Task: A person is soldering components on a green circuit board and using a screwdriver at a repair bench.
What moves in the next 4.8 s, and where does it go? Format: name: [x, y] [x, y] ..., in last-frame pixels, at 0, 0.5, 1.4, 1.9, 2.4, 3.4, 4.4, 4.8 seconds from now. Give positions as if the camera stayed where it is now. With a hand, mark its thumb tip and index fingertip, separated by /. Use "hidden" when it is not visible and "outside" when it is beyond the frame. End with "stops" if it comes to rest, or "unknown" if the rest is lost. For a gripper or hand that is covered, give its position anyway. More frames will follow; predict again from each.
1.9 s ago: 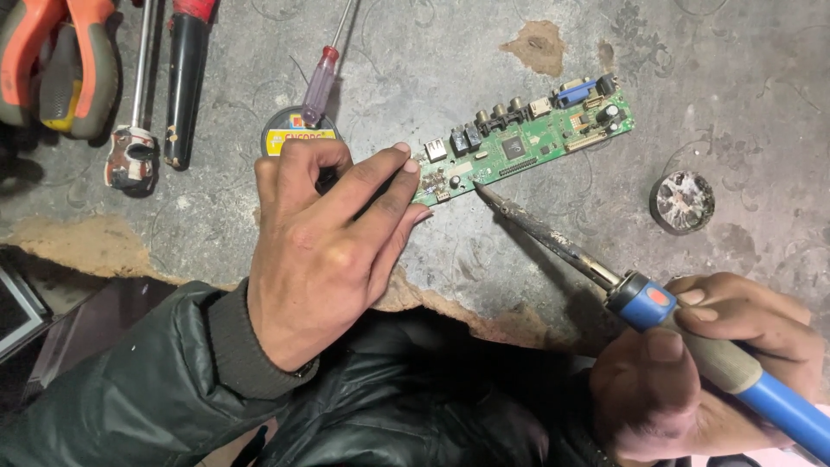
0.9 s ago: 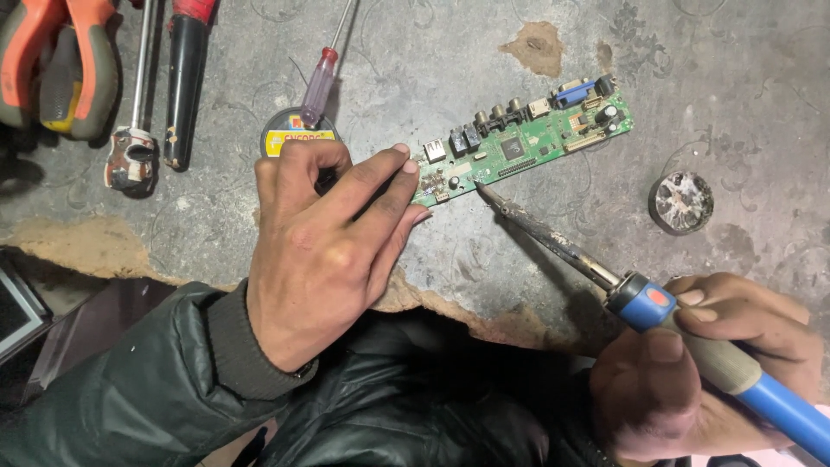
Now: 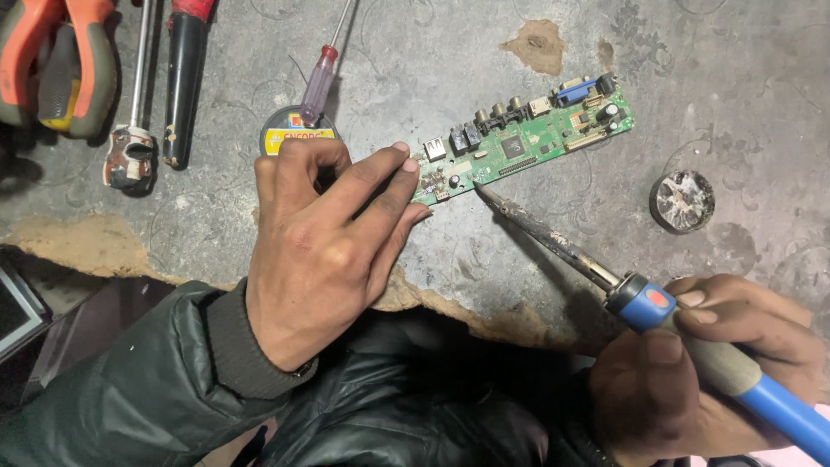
right hand: [681, 325]/[688, 330] [684, 321]/[695, 328] [695, 332]/[711, 333] [686, 326]/[691, 332] [697, 324]/[708, 327] [692, 330]/[707, 329] [695, 328]/[713, 328] [676, 333]/[690, 320]

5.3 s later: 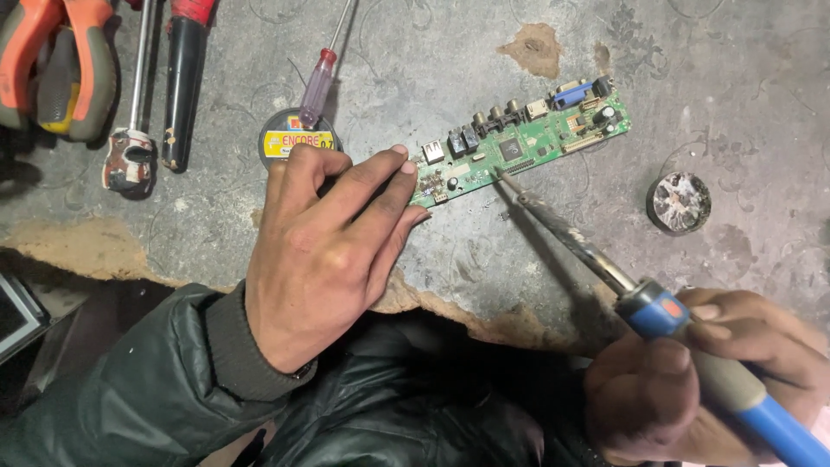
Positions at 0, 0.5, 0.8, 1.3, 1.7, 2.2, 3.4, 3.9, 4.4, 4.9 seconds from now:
blue-handled soldering iron: [654, 310] [640, 309] [639, 308] [638, 309] [637, 307] [642, 313] [632, 313] stops
right hand: [691, 336]/[703, 338] [675, 339]/[694, 334] [671, 337]/[692, 332] [672, 335]/[692, 333] [667, 332]/[688, 334] [677, 345]/[689, 340] [665, 345]/[686, 339] [663, 343]/[685, 341] [655, 338]/[681, 338] [653, 340]/[683, 338]

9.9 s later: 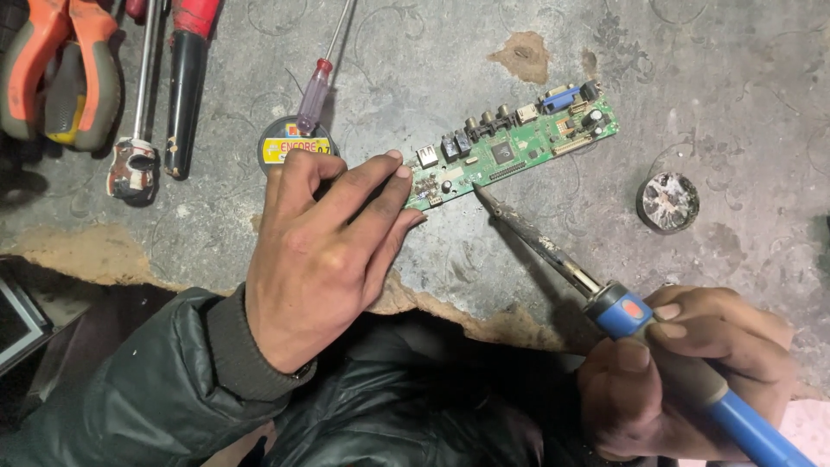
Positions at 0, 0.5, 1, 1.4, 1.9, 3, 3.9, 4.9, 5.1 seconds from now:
right hand: [644, 333]/[673, 337] [665, 339]/[687, 339] [641, 342]/[667, 338] [656, 340]/[672, 343] [643, 345]/[670, 339] [639, 340]/[671, 341] [638, 339]/[667, 336] [633, 335]/[664, 332] [632, 336]/[667, 331]

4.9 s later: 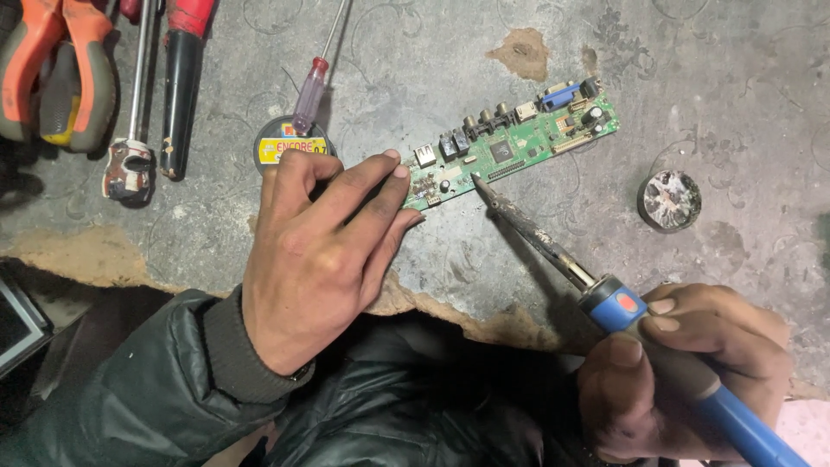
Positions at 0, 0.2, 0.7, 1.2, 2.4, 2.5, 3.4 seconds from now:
right hand: [637, 335]/[668, 332] [636, 336]/[671, 331] [647, 344]/[682, 345] [635, 337]/[673, 339] [637, 342]/[670, 339] [640, 344]/[676, 341] outside

